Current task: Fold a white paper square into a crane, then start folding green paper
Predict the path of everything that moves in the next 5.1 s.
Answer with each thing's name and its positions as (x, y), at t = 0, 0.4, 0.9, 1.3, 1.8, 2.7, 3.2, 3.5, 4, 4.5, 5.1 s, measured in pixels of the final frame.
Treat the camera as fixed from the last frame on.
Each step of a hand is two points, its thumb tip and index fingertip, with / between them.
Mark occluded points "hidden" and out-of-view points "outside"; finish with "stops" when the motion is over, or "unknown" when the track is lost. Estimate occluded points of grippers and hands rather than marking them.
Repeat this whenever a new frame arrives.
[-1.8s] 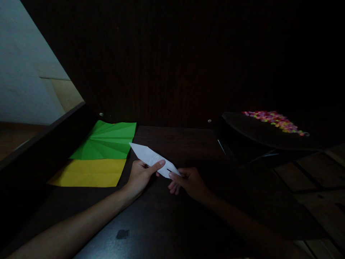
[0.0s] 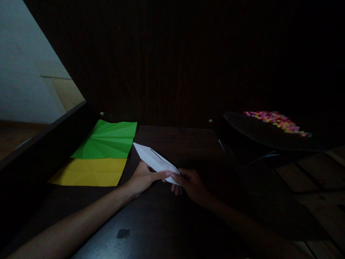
white folded paper crane: (157, 163) (160, 164) (166, 163) (171, 168) (172, 168) (170, 167) (169, 166) (167, 164) (170, 170) (173, 177) (172, 181)
left hand: (172, 173)/(167, 174) (174, 180)/(172, 175) (174, 177)/(173, 169) (177, 189)/(179, 173) (175, 179)/(177, 175) (170, 165)/(168, 177) (170, 165)/(168, 175) (168, 163)/(165, 173) (172, 169)/(170, 177) (174, 173)/(169, 183) (175, 173)/(178, 176)
right hand: (171, 174)/(169, 184) (172, 171)/(174, 182) (172, 171)/(179, 179) (174, 169)/(177, 177) (173, 170)/(178, 175) (171, 176)/(174, 168) (169, 181)/(172, 170) (169, 181)/(172, 170) (171, 173)/(175, 177) (174, 168)/(177, 178) (173, 172)/(176, 179)

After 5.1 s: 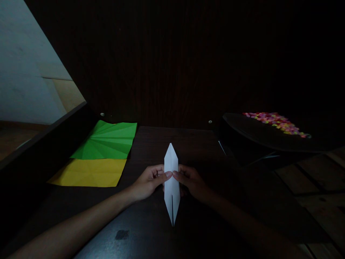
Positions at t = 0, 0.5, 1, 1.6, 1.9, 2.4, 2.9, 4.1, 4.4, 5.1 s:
white folded paper crane: (171, 182) (171, 182) (169, 184) (171, 177) (170, 174) (169, 178) (173, 182) (176, 194) (177, 197) (172, 183)
left hand: (174, 174)/(178, 177) (174, 174)/(177, 175) (173, 172)/(175, 175) (171, 171)/(170, 162) (169, 169)/(166, 163) (172, 171)/(169, 171) (174, 175)/(174, 175) (176, 191)/(175, 194) (177, 194)/(176, 196) (171, 179)/(170, 180)
right hand: (173, 172)/(175, 180) (173, 172)/(175, 180) (171, 175)/(174, 182) (175, 168)/(177, 175) (175, 166)/(176, 174) (174, 169)/(176, 173) (173, 172)/(175, 170) (173, 174)/(175, 174) (175, 174)/(178, 175) (174, 167)/(180, 178)

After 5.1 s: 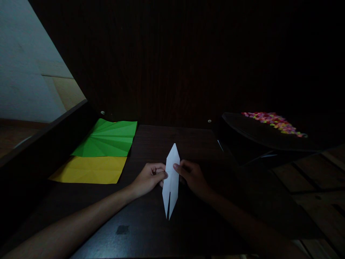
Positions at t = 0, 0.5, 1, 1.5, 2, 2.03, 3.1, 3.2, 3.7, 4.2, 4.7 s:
white folded paper crane: (171, 181) (173, 186) (172, 194) (170, 195) (169, 173) (169, 173) (171, 167) stops
left hand: (170, 176)/(170, 177) (175, 173)/(172, 183) (177, 187)/(174, 185) (177, 188)/(174, 188) (172, 168)/(173, 165) (171, 168)/(172, 163) (170, 169)/(164, 148) (170, 169)/(165, 149) (170, 169)/(165, 163) (168, 170)/(168, 167) (164, 166)/(164, 161)
right hand: (174, 165)/(180, 175) (176, 163)/(179, 172) (178, 160)/(181, 169) (183, 155)/(184, 164) (173, 168)/(173, 158) (173, 168)/(174, 157) (174, 166)/(175, 159) (174, 166)/(174, 161) (173, 168)/(174, 165) (176, 169)/(171, 170) (171, 177)/(169, 169)

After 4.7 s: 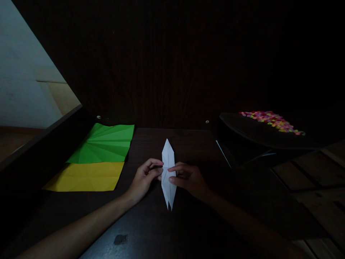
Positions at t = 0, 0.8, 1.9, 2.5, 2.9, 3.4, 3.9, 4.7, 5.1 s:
white folded paper crane: (169, 173) (170, 171) (172, 157) (170, 161) (170, 162) (167, 158) (170, 166) (169, 173) (170, 180)
left hand: (163, 170)/(162, 165) (170, 178)/(162, 168) (166, 178)/(174, 167) (162, 178)/(172, 172) (165, 178)/(171, 175) (168, 173)/(160, 165) (170, 174)/(169, 166) (168, 171)/(168, 159) (170, 175)/(171, 161)
right hand: (170, 181)/(168, 173) (173, 170)/(180, 166) (178, 175)/(171, 171) (179, 173)/(170, 173) (180, 177)/(171, 176) (172, 172)/(176, 171) (172, 171)/(175, 163) (171, 172)/(170, 164) (171, 172)/(170, 168)

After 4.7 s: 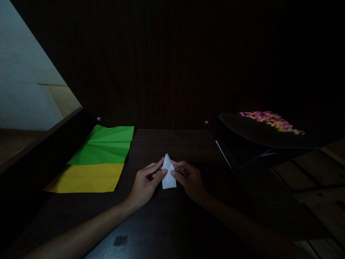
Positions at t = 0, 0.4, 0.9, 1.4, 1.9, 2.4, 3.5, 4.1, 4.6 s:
white folded paper crane: (169, 173) (170, 180) (169, 184) (167, 177) (167, 175) (171, 173) (175, 175) (172, 180) (172, 183)
left hand: (167, 171)/(168, 159) (170, 175)/(171, 161) (171, 176)/(174, 172) (165, 167)/(163, 169) (163, 166)/(161, 162) (167, 172)/(162, 170) (167, 174)/(166, 174) (171, 176)/(174, 184) (172, 186)/(175, 189)
right hand: (171, 172)/(170, 164) (171, 172)/(169, 168) (171, 174)/(169, 176) (167, 179)/(171, 170) (172, 172)/(170, 170) (178, 165)/(175, 166) (180, 166)/(180, 165) (177, 174)/(173, 176) (177, 179)/(169, 182)

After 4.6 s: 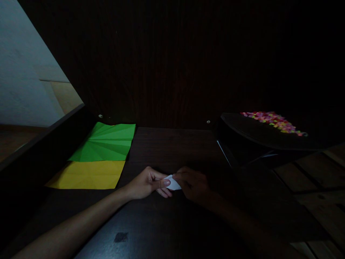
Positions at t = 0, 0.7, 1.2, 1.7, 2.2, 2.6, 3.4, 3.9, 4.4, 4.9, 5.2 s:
white folded paper crane: (173, 182) (173, 172) (172, 167) (174, 169) (176, 172) (176, 173) (172, 162) (167, 164) (169, 162) stops
left hand: (173, 185)/(176, 188) (171, 177)/(174, 170) (167, 171)/(169, 160) (168, 172)/(172, 163) (171, 176)/(175, 172) (171, 177)/(175, 174) (169, 169)/(170, 173) (170, 170)/(164, 169) (168, 171)/(168, 168) stops
right hand: (178, 178)/(170, 181) (179, 165)/(180, 161) (178, 161)/(175, 162) (179, 159)/(177, 166) (183, 156)/(186, 174) (185, 157)/(188, 174) (180, 164)/(184, 179) (173, 175)/(168, 176) (173, 176)/(167, 178) (171, 177)/(165, 176) (172, 175)/(166, 175)

